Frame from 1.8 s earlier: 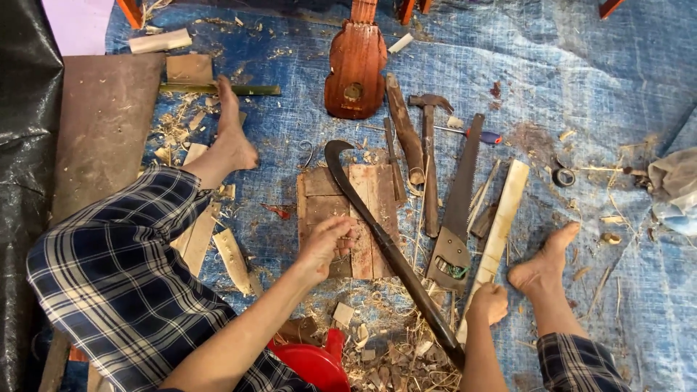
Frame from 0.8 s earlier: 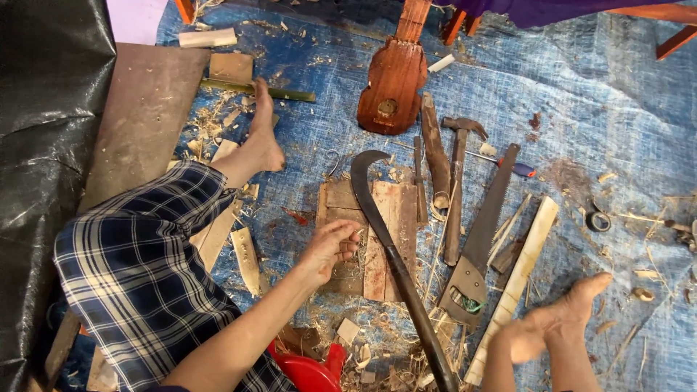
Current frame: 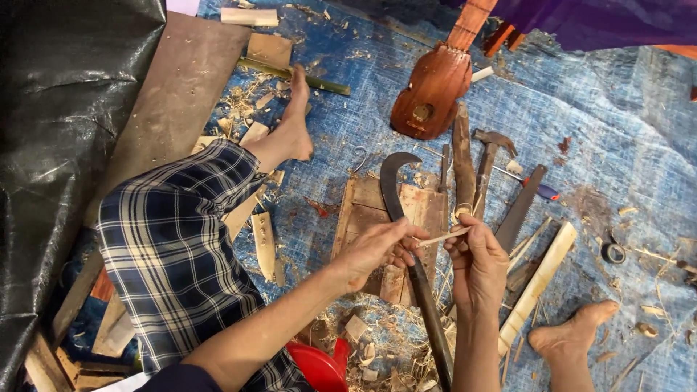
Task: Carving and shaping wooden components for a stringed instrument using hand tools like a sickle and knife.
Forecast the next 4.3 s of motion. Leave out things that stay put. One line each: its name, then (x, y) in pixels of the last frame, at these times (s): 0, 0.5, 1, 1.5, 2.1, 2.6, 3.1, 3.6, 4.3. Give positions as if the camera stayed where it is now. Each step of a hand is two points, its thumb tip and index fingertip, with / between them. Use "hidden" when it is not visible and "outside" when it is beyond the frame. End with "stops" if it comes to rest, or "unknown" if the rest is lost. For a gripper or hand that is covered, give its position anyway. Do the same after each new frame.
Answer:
curved sickle with long handle: (418, 277) (418, 277) (418, 277) (418, 277) (418, 277) (418, 277) (403, 258) (436, 248) (450, 280)
thin wooden stick: (444, 236) (449, 239) (444, 238) (439, 231) (402, 222) (398, 221) (384, 212) (369, 195) (403, 212)
left hand: (407, 219)/(424, 233) (420, 244)/(424, 238) (413, 227)/(425, 232) (416, 230)/(428, 223) (406, 226)/(409, 219) (399, 214)/(403, 222) (392, 210)/(394, 207) (377, 199)/(389, 189) (409, 225)/(418, 206)
right hand: (480, 227)/(468, 217) (512, 235)/(466, 223) (491, 236)/(471, 227) (479, 233)/(466, 225) (435, 242)/(435, 250) (417, 247)/(428, 221) (395, 245)/(405, 240) (455, 223)/(426, 193) (464, 281)/(457, 212)

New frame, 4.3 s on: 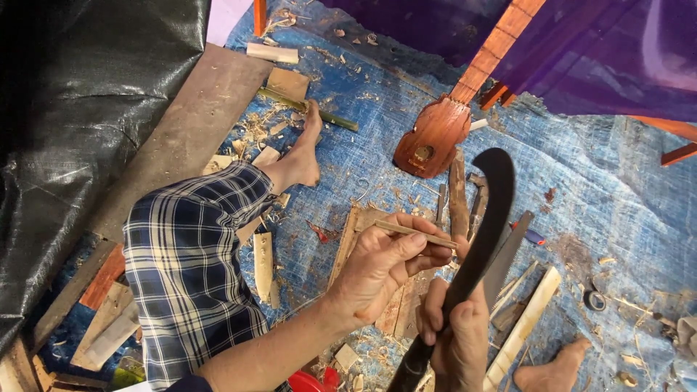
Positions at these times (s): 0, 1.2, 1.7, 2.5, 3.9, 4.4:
curved sickle with long handle: (454, 299) (456, 296) (440, 298) (450, 300) (447, 289) (431, 283)
thin wooden stick: (416, 234) (412, 242) (409, 239) (411, 253) (413, 244) (402, 237)
left hand: (421, 245)/(429, 230) (418, 247)/(422, 244) (417, 249)/(423, 239) (428, 262)/(430, 263) (418, 250)/(422, 248) (407, 244)/(409, 240)
right hand: (469, 299)/(459, 239) (470, 303)/(451, 266) (458, 312)/(432, 281) (468, 306)/(448, 271) (470, 291)/(442, 245) (451, 296)/(424, 268)

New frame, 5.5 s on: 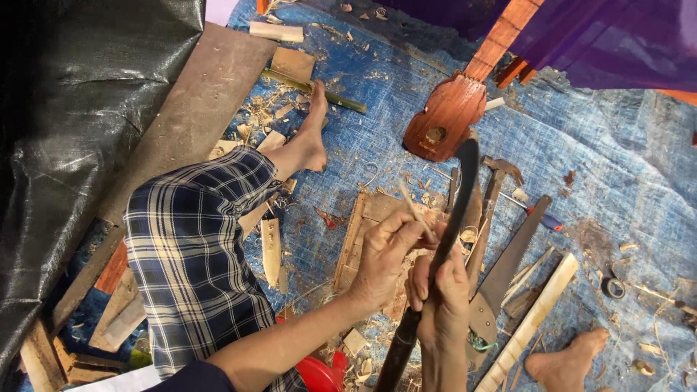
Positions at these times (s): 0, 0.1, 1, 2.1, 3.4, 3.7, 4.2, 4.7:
curved sickle with long handle: (433, 272) (437, 271) (395, 273) (461, 281) (453, 272) stops
thin wooden stick: (416, 211) (408, 202) (397, 211) (439, 210) (435, 212) stops
left hand: (425, 229)/(431, 231) (414, 217)/(423, 221) (401, 220)/(400, 214) (422, 209)/(426, 216) (432, 213)/(434, 216) (433, 217)/(432, 216) stops
right hand: (446, 259)/(435, 223) (445, 253)/(434, 224) (367, 264)/(400, 239) (459, 279)/(462, 282) (447, 270)/(460, 262) (457, 269)/(465, 268) (448, 273)/(459, 270) (452, 269)/(456, 272)

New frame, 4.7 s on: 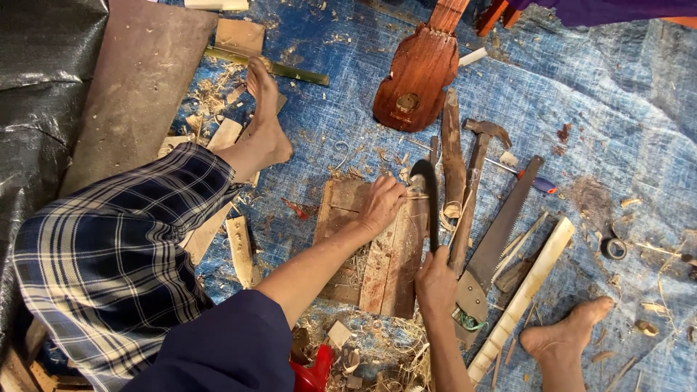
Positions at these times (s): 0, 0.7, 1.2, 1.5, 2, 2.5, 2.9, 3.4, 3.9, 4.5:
curved sickle with long handle: (433, 257) (443, 258) (433, 259) (433, 261) (433, 258) (431, 258) (449, 274) (443, 272) (431, 264) (478, 254)
right hand: (427, 255)/(432, 257) (435, 252)/(446, 253) (424, 257)/(439, 251) (424, 259)/(436, 255) (424, 255)/(434, 256) (426, 254)/(432, 254) (439, 270)/(455, 258) (444, 267)/(442, 271) (427, 260)/(436, 257) (468, 241)/(474, 243)

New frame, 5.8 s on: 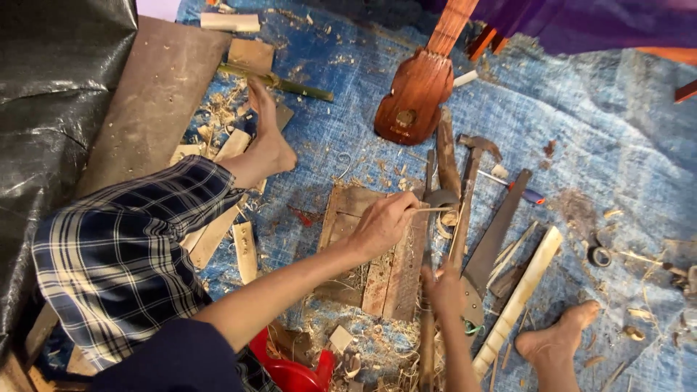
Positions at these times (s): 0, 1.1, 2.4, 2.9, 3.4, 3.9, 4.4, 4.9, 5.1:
curved sickle with long handle: (428, 281) (429, 349) (429, 349) (431, 300) (449, 303) (433, 297) (443, 289) (432, 284) (449, 287)
thin wooden stick: (425, 209) (462, 292) (471, 278) (407, 213) (413, 215) (411, 216) (415, 218) (414, 216) (411, 213)
left hand: (412, 207)/(412, 212) (469, 296)/(428, 295) (461, 262)/(456, 285) (394, 220)/(402, 220) (400, 217)/(401, 219) (392, 215)/(401, 219) (392, 213)/(400, 219) (394, 214)/(402, 217) (397, 210)/(403, 215)
right hand: (424, 268)/(445, 255) (483, 284)/(490, 306) (495, 270)/(473, 301) (420, 305)/(439, 298) (445, 314)/(450, 299) (432, 305)/(440, 281) (439, 296)/(449, 274) (429, 291)/(438, 268) (437, 294)/(450, 271)

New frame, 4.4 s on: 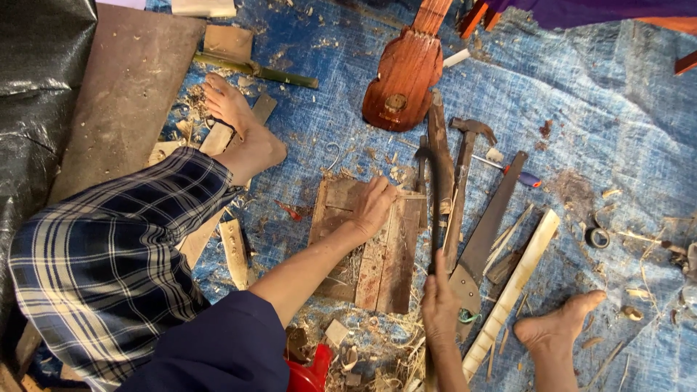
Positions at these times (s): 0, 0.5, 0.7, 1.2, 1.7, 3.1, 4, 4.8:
curved sickle with long handle: (435, 267) (423, 262) (440, 264) (414, 275) (421, 303) stops
thin wooden stick: (405, 196) (403, 194) (401, 191) (419, 199) (415, 259) (438, 278) (438, 299) (464, 286)
left hand: (381, 192)/(389, 198) (383, 192)/(391, 195) (386, 189)/(392, 194) (403, 213)/(413, 203) (406, 265)/(418, 267) (434, 280)/(426, 287) (417, 301)/(408, 312) (462, 299)/(480, 263)
right hand: (430, 274)/(440, 251) (420, 270)/(429, 246) (429, 272)/(441, 249) (417, 266)/(447, 252) (447, 248)/(448, 232) (447, 276)/(453, 288) (435, 308)/(456, 340) (482, 278)/(472, 267)

